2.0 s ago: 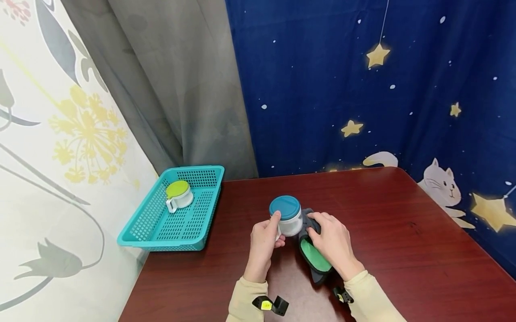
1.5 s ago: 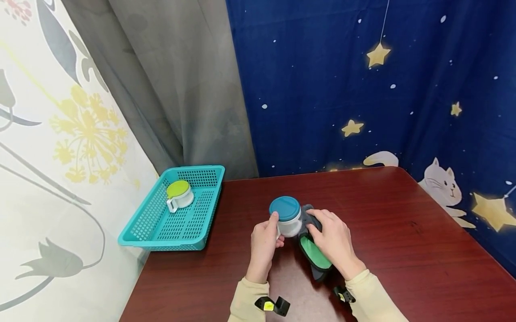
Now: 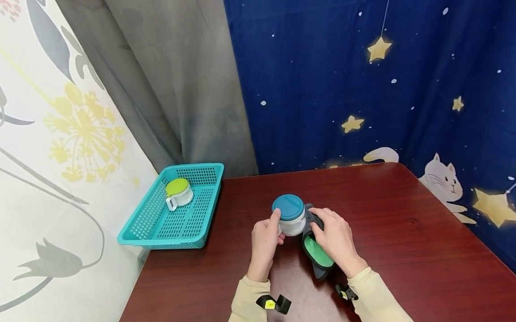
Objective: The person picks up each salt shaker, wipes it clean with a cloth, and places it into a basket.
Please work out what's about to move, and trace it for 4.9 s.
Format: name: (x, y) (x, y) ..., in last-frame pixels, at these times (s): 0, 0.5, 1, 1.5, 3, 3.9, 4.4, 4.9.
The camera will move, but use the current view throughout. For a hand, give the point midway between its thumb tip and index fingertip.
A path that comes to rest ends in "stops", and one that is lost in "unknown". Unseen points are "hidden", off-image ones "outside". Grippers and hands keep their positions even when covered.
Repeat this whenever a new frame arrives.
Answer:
white salt shaker with blue lid: (289, 215) (288, 217) (289, 219) (291, 221) (291, 223) (292, 225) (292, 224) (295, 229)
gray and green cloth: (317, 245) (314, 243) (314, 236) (319, 241) (322, 237) (328, 247) (330, 246) (330, 238)

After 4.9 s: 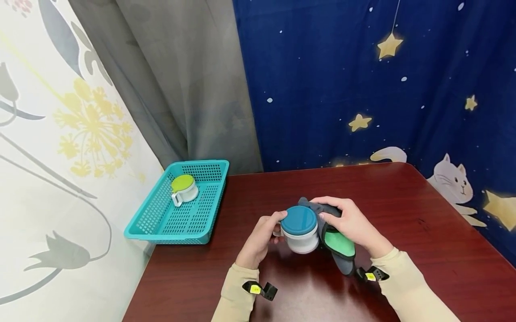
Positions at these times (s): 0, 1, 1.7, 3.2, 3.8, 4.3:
white salt shaker with blue lid: (300, 228) (304, 236) (308, 246) (295, 214) (287, 207) (287, 210)
gray and green cloth: (335, 238) (341, 255) (346, 255) (322, 238) (314, 230) (308, 226)
left hand: (281, 224) (284, 229) (290, 236) (279, 224) (282, 223) (283, 227)
right hand: (311, 209) (308, 231) (309, 230) (311, 207) (300, 207) (296, 210)

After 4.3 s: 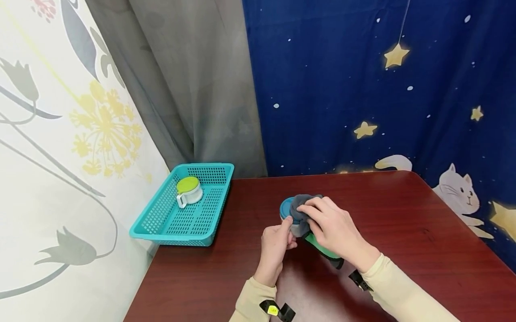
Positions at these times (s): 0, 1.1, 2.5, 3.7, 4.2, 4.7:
white salt shaker with blue lid: (290, 214) (298, 223) (305, 230) (300, 239) (306, 233) (306, 236)
gray and green cloth: (311, 231) (319, 236) (325, 233) (313, 242) (323, 234) (321, 234)
left hand: (286, 231) (291, 236) (295, 244) stops
right hand: (299, 215) (303, 216) (309, 209) (294, 226) (307, 209) (301, 215)

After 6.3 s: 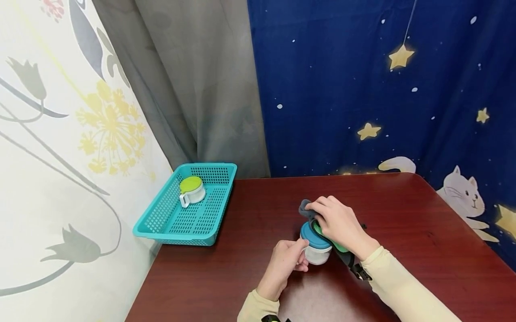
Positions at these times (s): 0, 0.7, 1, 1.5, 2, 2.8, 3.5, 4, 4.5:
white salt shaker with blue lid: (315, 242) (313, 246) (309, 250) (313, 254) (317, 255) (316, 249) (314, 238) (310, 230) (308, 222)
gray and green cloth: (325, 234) (318, 237) (314, 242) (314, 243) (321, 245) (326, 242) (338, 239) (341, 242) (343, 243)
left hand: (301, 253) (297, 250) (295, 250) (296, 255) (303, 258) (301, 255) (295, 249) (292, 243) (292, 235)
right hand: (306, 213) (301, 223) (299, 228) (296, 228) (300, 219) (308, 213) (321, 206) (325, 208) (330, 212)

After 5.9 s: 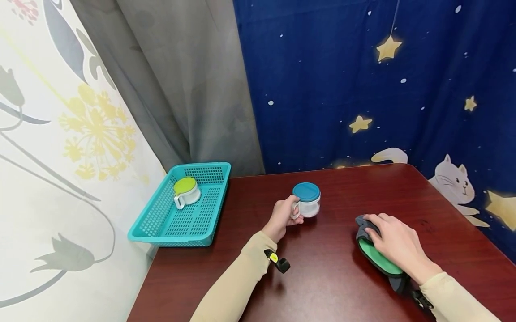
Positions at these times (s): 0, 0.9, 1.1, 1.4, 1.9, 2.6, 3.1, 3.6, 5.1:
white salt shaker with blue lid: (306, 199) (304, 192) (302, 188) (299, 183) (273, 162) (235, 151) (204, 159) (203, 177) (197, 200)
gray and green cloth: (378, 256) (395, 262) (396, 261) (397, 261) (402, 263) (407, 267) stops
left hand: (293, 207) (291, 197) (290, 195) (286, 189) (260, 170) (221, 156) (189, 163) (186, 178) (179, 198)
right hand: (361, 225) (378, 231) (379, 231) (381, 231) (384, 232) (387, 235) stops

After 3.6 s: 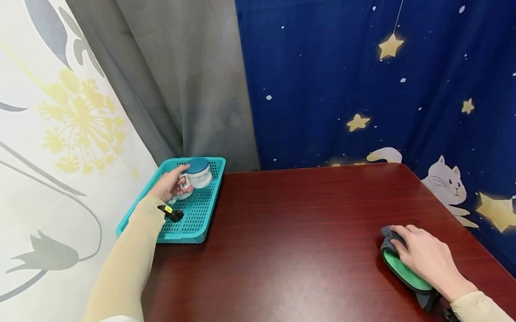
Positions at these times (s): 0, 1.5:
white salt shaker with blue lid: (198, 173) (191, 196)
left hand: (179, 174) (172, 193)

